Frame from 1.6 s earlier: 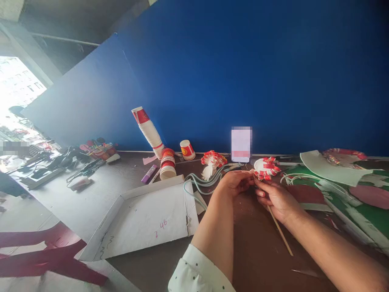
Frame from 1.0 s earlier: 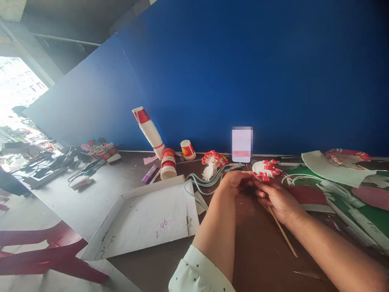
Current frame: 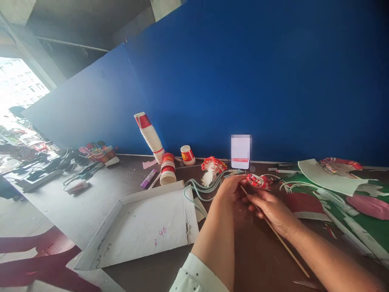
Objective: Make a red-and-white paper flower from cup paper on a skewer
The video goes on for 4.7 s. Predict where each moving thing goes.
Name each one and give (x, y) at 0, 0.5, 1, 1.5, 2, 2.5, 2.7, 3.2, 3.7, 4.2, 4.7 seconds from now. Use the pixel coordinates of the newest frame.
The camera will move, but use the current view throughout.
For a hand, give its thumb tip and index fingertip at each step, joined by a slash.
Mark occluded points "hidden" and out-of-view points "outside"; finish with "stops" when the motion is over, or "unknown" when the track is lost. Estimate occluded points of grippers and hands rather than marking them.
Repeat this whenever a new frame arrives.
red-and-white paper cup flower: (258, 182) (242, 178) (261, 181) (270, 177) (268, 176) (271, 176) (271, 177) (270, 177) (270, 176) (267, 178) (264, 180)
wooden skewer: (273, 229) (277, 238) stops
left hand: (248, 175)/(247, 178) (237, 168)/(240, 168) (249, 167)/(253, 174) (274, 180)/(261, 171) (265, 179)/(259, 170) (268, 179)/(258, 169) (262, 178)/(255, 170) (260, 173)/(258, 175) (262, 180)/(254, 166) (256, 176)/(257, 172) (256, 174)/(256, 172)
right hand: (246, 193)/(242, 185) (259, 183)/(257, 180) (262, 182)/(262, 178) (266, 181)/(263, 175) (267, 179)/(266, 177) (268, 179)/(269, 174) (267, 179)/(268, 173) (266, 180)/(269, 175) (267, 180)/(266, 175) (263, 183)/(267, 180) (262, 183)/(267, 178)

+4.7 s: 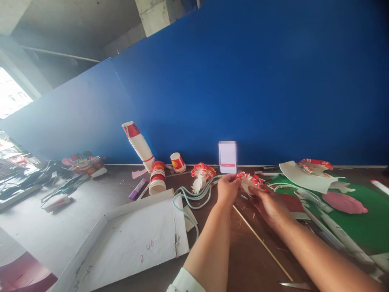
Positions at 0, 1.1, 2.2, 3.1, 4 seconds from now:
left hand: (242, 178)/(242, 176) (251, 187)/(243, 173) (238, 177)/(238, 177) (241, 177)/(238, 179) (245, 182)/(243, 180)

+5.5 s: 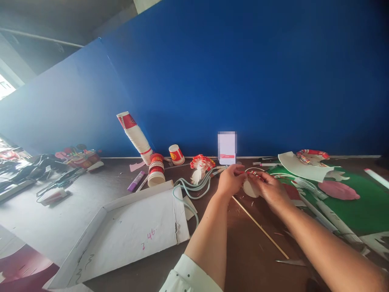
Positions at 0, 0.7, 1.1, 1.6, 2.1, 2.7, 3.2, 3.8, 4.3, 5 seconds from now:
left hand: (246, 175)/(245, 169) (246, 170)/(247, 180) (245, 175)/(247, 172) (243, 173)/(245, 174) (245, 174)/(246, 175) (245, 176)/(245, 176) (246, 176)/(246, 176) (245, 176)/(247, 176) stops

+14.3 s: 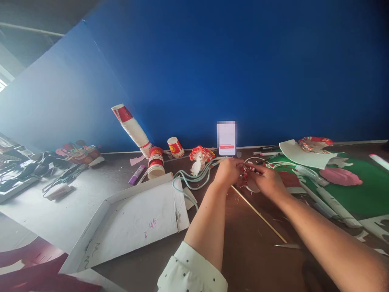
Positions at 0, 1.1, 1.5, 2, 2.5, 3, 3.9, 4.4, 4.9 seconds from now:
right hand: (247, 169)/(243, 164) (248, 170)/(243, 168) (247, 170)/(243, 167) (248, 166)/(246, 170) (249, 165)/(248, 170) (248, 160)/(245, 163) (248, 157)/(245, 161) (247, 161)/(247, 156) (250, 166)/(247, 153)

